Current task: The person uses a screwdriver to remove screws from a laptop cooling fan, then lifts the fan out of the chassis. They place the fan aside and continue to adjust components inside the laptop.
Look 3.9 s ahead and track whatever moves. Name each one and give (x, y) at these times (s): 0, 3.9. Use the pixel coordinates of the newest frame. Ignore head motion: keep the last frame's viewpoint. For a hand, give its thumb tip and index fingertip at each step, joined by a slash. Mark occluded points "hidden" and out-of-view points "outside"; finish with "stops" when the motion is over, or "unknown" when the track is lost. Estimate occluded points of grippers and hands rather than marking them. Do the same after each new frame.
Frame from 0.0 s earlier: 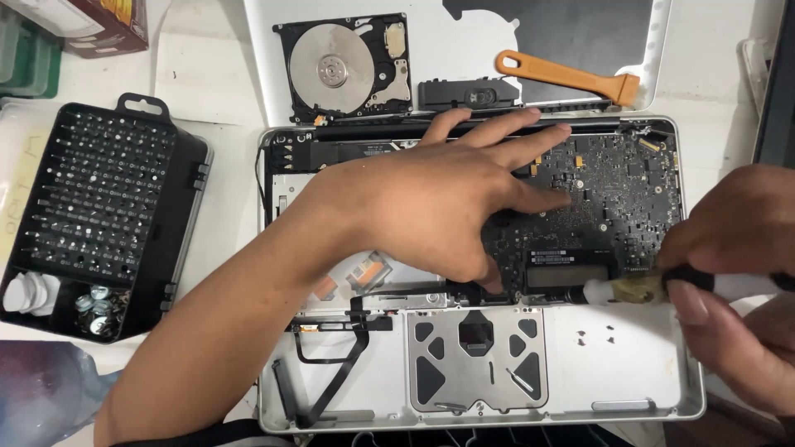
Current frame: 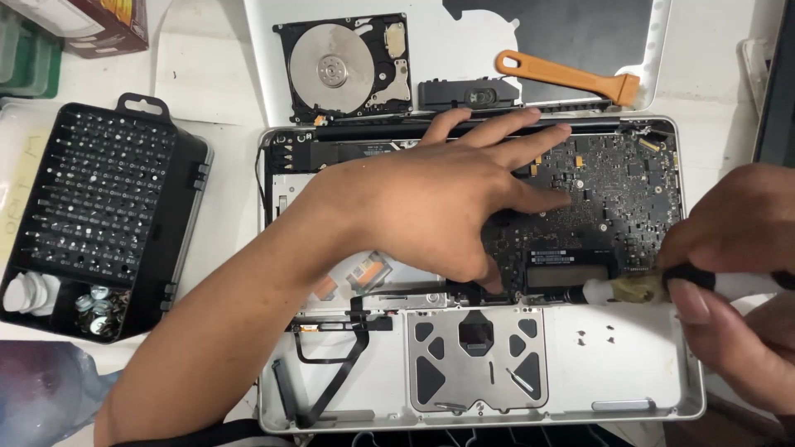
black and white precision screwdriver: (658, 288) (713, 348)
left hand: (497, 293)/(567, 206) (576, 334)/(563, 322)
right hand: (680, 283)/(694, 253) (701, 354)/(746, 357)

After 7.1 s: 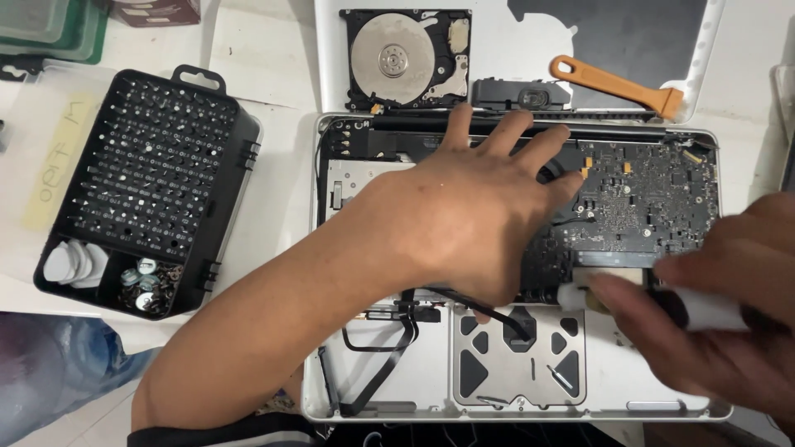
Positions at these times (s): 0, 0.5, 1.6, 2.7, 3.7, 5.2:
black and white precision screwdriver: (652, 304) (608, 319) (630, 307) (645, 297) (686, 304) (794, 238)
left hand: (469, 277)/(588, 168) (462, 252)/(585, 169) (489, 326)/(587, 170) (466, 280)/(584, 174) (514, 346)/(595, 179) (649, 337)/(616, 314)
right hand: (599, 290)/(676, 272) (592, 336)/(626, 347) (629, 330)/(625, 312) (658, 315)/(629, 255) (658, 338)/(691, 260) (732, 195)/(758, 192)

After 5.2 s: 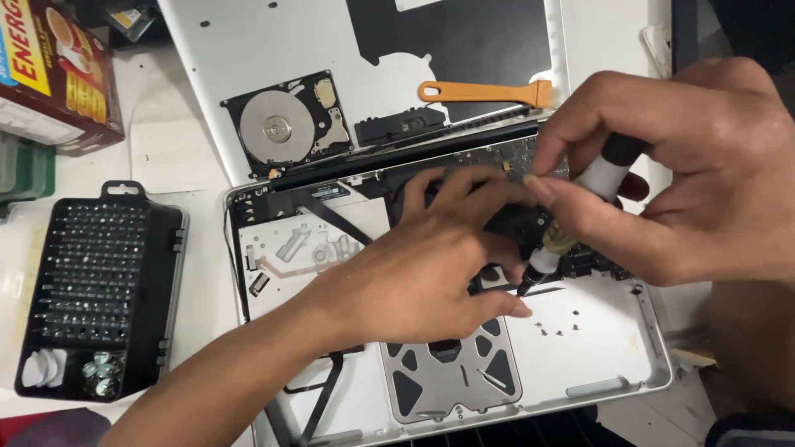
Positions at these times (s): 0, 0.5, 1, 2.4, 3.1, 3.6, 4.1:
black and white precision screwdriver: (584, 205) (601, 201) (613, 198) (518, 189) (479, 224) (434, 210) (459, 204)
left hand: (529, 319)/(510, 301) (520, 316)/(504, 317) (445, 232)/(449, 200) (405, 286)/(438, 175) (406, 314)/(433, 159) (413, 313)/(444, 166) (393, 242)/(446, 198)

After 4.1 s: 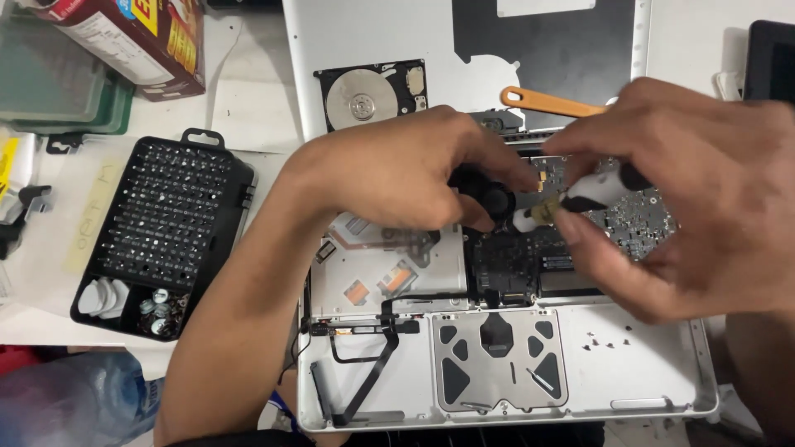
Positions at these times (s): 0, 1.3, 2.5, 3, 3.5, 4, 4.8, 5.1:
black and white precision screwdriver: (578, 199) (549, 180) (549, 190) (556, 196) (551, 190) (554, 178) (559, 170) (558, 182)
left hand: (487, 229)/(541, 196) (537, 247)/(515, 203) (545, 216)/(610, 125) (552, 244)/(565, 213) (563, 245)/(518, 199) (550, 225)/(554, 207) (585, 227)/(514, 185) (597, 235)/(537, 189)
right hand: (561, 209)/(557, 138) (519, 210)/(580, 131) (566, 222)/(596, 135) (567, 228)/(565, 145) (570, 216)/(589, 134) (565, 192)/(615, 127) (573, 189)/(613, 115) (573, 209)/(616, 135)

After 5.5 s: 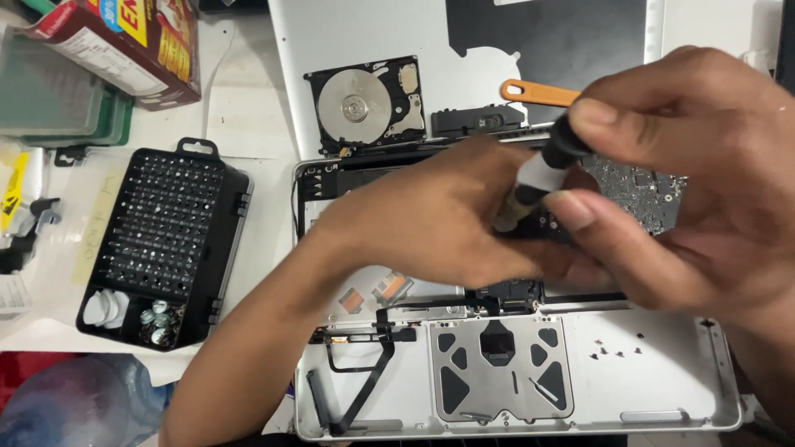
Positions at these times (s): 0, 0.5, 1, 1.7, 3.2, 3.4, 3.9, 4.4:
black and white precision screwdriver: (535, 181) (562, 179) (553, 196) (556, 194) (549, 188) (547, 189) (571, 183) (665, 161)
left hand: (586, 275)/(568, 259) (572, 252)/(504, 231) (579, 288)/(582, 244) (578, 244)/(525, 226) (563, 236)/(509, 222) (565, 236)/(509, 220) (592, 246)/(547, 226) (580, 285)/(563, 255)
right hand: (565, 190)/(598, 111) (599, 168)/(666, 138) (586, 186)/(638, 138) (570, 198)/(608, 190) (544, 192)/(558, 157) (544, 192)/(550, 160) (584, 178)/(665, 114) (710, 84)/(771, 23)

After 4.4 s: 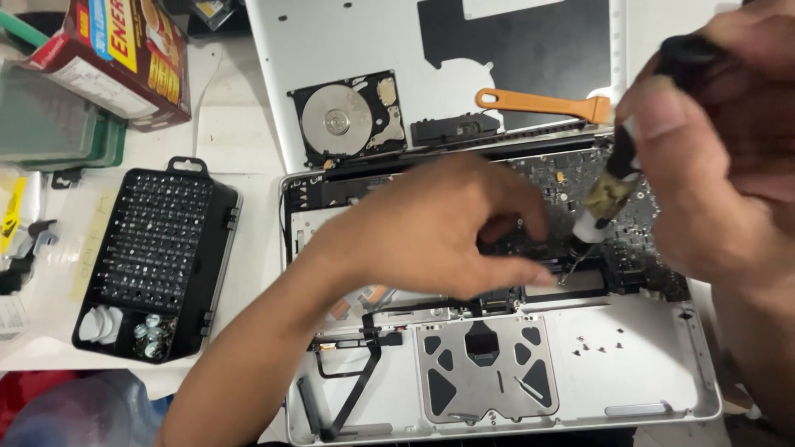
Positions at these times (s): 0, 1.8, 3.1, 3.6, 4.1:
black and white precision screwdriver: (624, 161) (617, 118) (571, 144) (596, 168) (577, 174)
small metal screw: (562, 282) (551, 329) stops
left hand: (551, 284)/(538, 256) (506, 231)/(506, 210) (470, 245)/(480, 269) (464, 256)/(438, 274) (475, 250)/(459, 278)
right hand: (658, 88)/(706, 31) (679, 11)/(648, 46) (593, 105)/(649, 61) (555, 151)/(637, 166) (578, 183)/(597, 147)

